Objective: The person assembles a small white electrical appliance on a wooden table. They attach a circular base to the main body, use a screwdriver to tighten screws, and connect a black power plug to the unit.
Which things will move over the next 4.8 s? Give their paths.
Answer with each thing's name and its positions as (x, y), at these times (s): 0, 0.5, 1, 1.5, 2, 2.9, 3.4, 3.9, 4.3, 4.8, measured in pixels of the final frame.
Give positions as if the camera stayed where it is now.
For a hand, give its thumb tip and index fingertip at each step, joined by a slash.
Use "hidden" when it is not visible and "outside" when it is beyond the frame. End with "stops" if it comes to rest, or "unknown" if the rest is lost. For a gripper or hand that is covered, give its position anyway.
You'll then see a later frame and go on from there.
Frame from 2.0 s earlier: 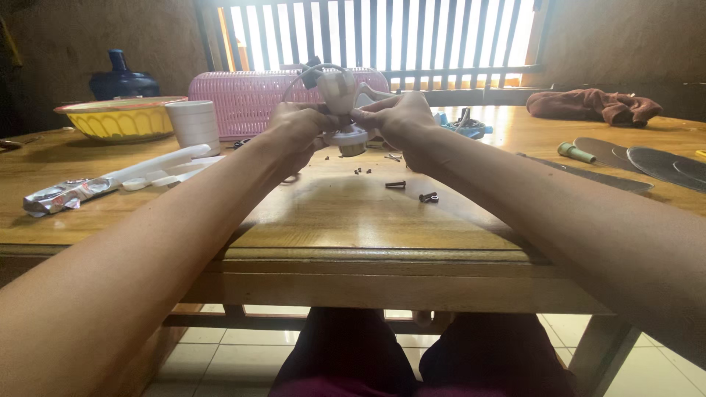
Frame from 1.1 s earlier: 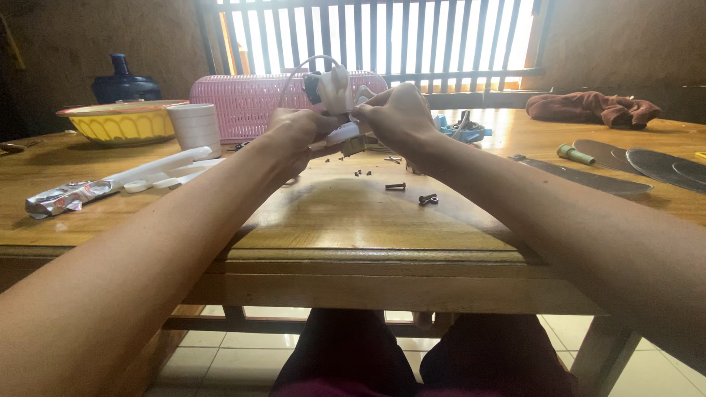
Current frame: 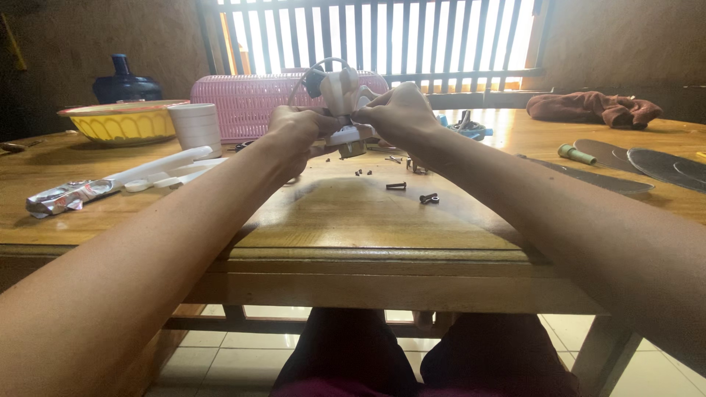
white appliance motor unit with round base and cord: (342, 109) (345, 102) (346, 106) (348, 109) (349, 111) (348, 112) (348, 110) (349, 114) (367, 96) (302, 84)
left hand: (339, 120)/(339, 120) (348, 114)/(342, 114) (350, 119)/(350, 113) (346, 122)/(346, 119) (346, 125)/(343, 119) (345, 124)/(341, 121) (346, 123)/(343, 118) (344, 128)/(344, 117) (356, 108)/(359, 97) (308, 87)/(304, 83)
right hand: (355, 116)/(359, 122) (355, 108)/(362, 112) (358, 107)/(363, 110) (363, 115)/(368, 118) (363, 120)/(365, 120) (361, 119)/(365, 116) (362, 112)/(366, 113) (356, 131)/(357, 125) (359, 129)/(359, 122) (372, 111)/(369, 113)

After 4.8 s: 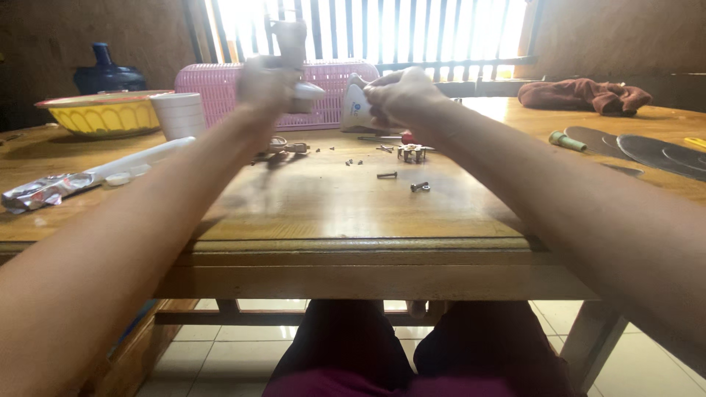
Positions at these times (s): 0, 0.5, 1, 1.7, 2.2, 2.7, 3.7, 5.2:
white appliance motor unit with round base and cord: (293, 68) (274, 51) (250, 56) (251, 59) (253, 67) (290, 76) (330, 103) (331, 99)
left hand: (299, 72)/(295, 67) (264, 42)/(275, 33) (248, 61)/(241, 39) (243, 45)/(236, 34) (248, 58)/(248, 43) (287, 76)/(294, 74) (327, 108)/(334, 109) (333, 111)/(323, 98)
right hand: (365, 97)/(362, 100) (369, 100)/(368, 102) (348, 150)/(347, 149) (280, 165)/(275, 165) (259, 161)/(262, 159) (362, 114)/(356, 117) (341, 110)/(349, 116) (341, 104)/(343, 105)

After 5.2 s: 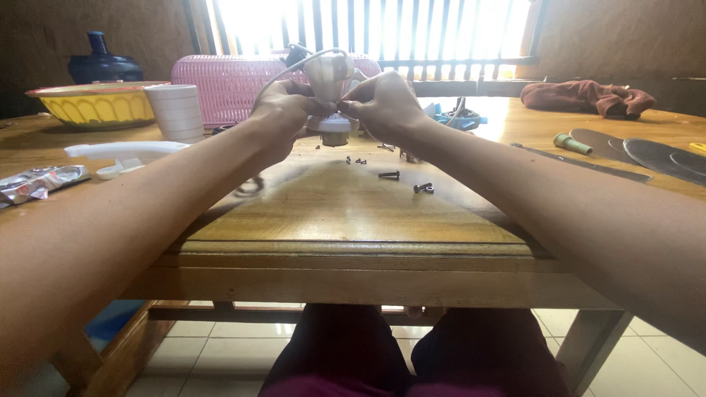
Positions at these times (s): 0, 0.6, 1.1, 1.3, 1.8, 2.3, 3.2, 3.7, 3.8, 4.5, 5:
white appliance motor unit with round base and cord: (330, 97) (303, 87) (303, 90) (303, 90) (309, 95) (322, 98) stops
left hand: (331, 109)/(322, 97) (306, 94)/(299, 87) (306, 99)/(296, 92) (307, 99)/(299, 92) (313, 103)/(307, 96) (327, 103)/(324, 104) (331, 109)/(336, 103) (333, 107)/(334, 102) (332, 106)/(334, 100) (332, 109)/(329, 106) (330, 108)/(330, 105)
right hand: (340, 103)/(342, 104) (352, 120)/(351, 123) (365, 149)/(366, 145) (364, 154)/(364, 149) (357, 134)/(360, 141) (354, 101)/(351, 103) (344, 104)/(355, 90) (341, 104)/(345, 100) (340, 103)/(342, 100) (344, 105)/(342, 103) (340, 102)/(336, 101)

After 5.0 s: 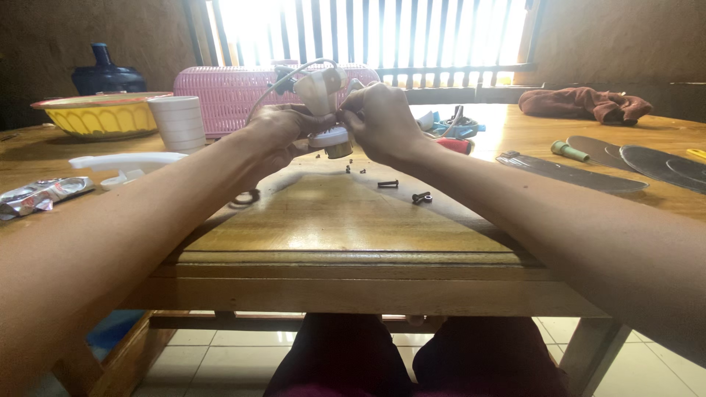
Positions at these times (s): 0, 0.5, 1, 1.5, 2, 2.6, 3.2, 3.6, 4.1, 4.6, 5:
white appliance motor unit with round base and cord: (323, 110) (317, 110) (300, 113) (292, 113) (294, 119) (295, 119) (294, 117) (298, 124) stops
red-handled screwdriver: (451, 144) (451, 144) (422, 150) (413, 109) (420, 129) (408, 126) (406, 127) (404, 133) stops
left hand: (330, 117)/(330, 115) (318, 116)/(315, 112) (305, 123)/(301, 116) (291, 117)/(292, 114) (296, 124)/(289, 120) (297, 123)/(292, 121) (295, 121)/(296, 119) (299, 131)/(294, 124) stops
right hand: (340, 111)/(336, 110) (393, 97)/(404, 105) (422, 156)/(429, 147) (397, 98)/(421, 107) (398, 123)/(393, 115) (390, 128)/(384, 117) (388, 134)/(382, 118) (385, 133)/(387, 128) (374, 144)/(395, 133) (379, 151)/(393, 142) (380, 146)/(392, 136)

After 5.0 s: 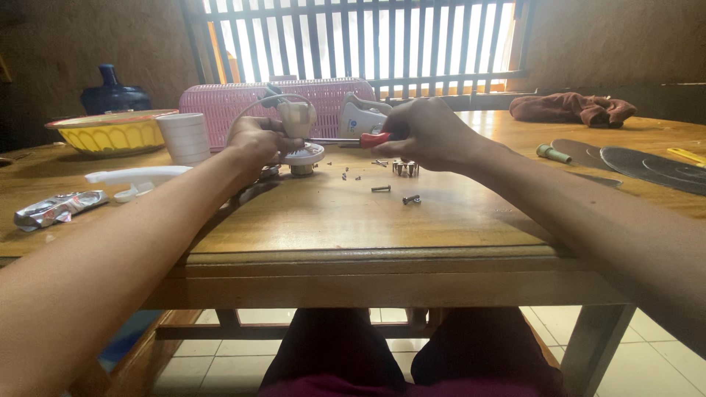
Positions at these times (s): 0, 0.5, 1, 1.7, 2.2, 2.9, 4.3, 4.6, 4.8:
right hand: (373, 151)/(384, 142) (370, 151)/(384, 156) (370, 164)/(378, 146) (368, 143)/(382, 149) (366, 152)/(377, 147) (368, 150)/(388, 159) (373, 159)/(392, 153) (374, 151)/(393, 158) (374, 163)/(389, 146)

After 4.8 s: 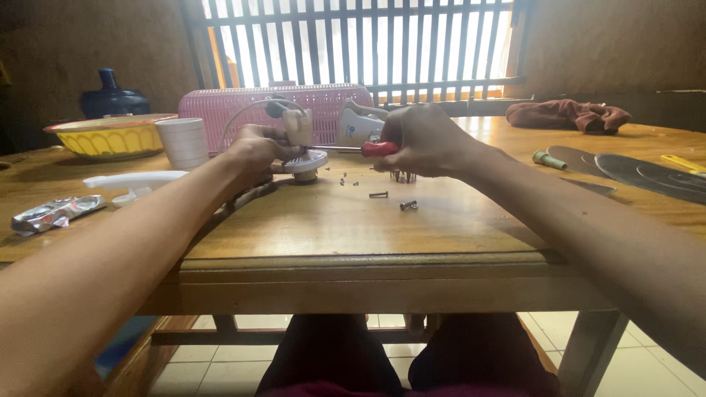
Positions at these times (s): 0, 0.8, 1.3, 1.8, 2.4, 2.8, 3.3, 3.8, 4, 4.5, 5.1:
left hand: (294, 150)/(297, 143) (293, 145)/(299, 141) (290, 144)/(300, 136) (289, 148)/(296, 143) (293, 147)/(300, 140) (298, 147)/(300, 143) (290, 149)/(298, 144) (296, 147)/(312, 142) (294, 148)/(303, 141) (298, 133)/(304, 133) (285, 133)/(290, 134)
right hand: (369, 168)/(384, 152) (365, 159)/(385, 164) (369, 160)/(383, 152) (370, 166)/(377, 144) (368, 159)/(379, 167) (370, 162)/(375, 153) (372, 154)/(386, 150) (368, 161)/(375, 152) (368, 161)/(377, 151) (368, 162)/(377, 153) (366, 158)/(375, 146)

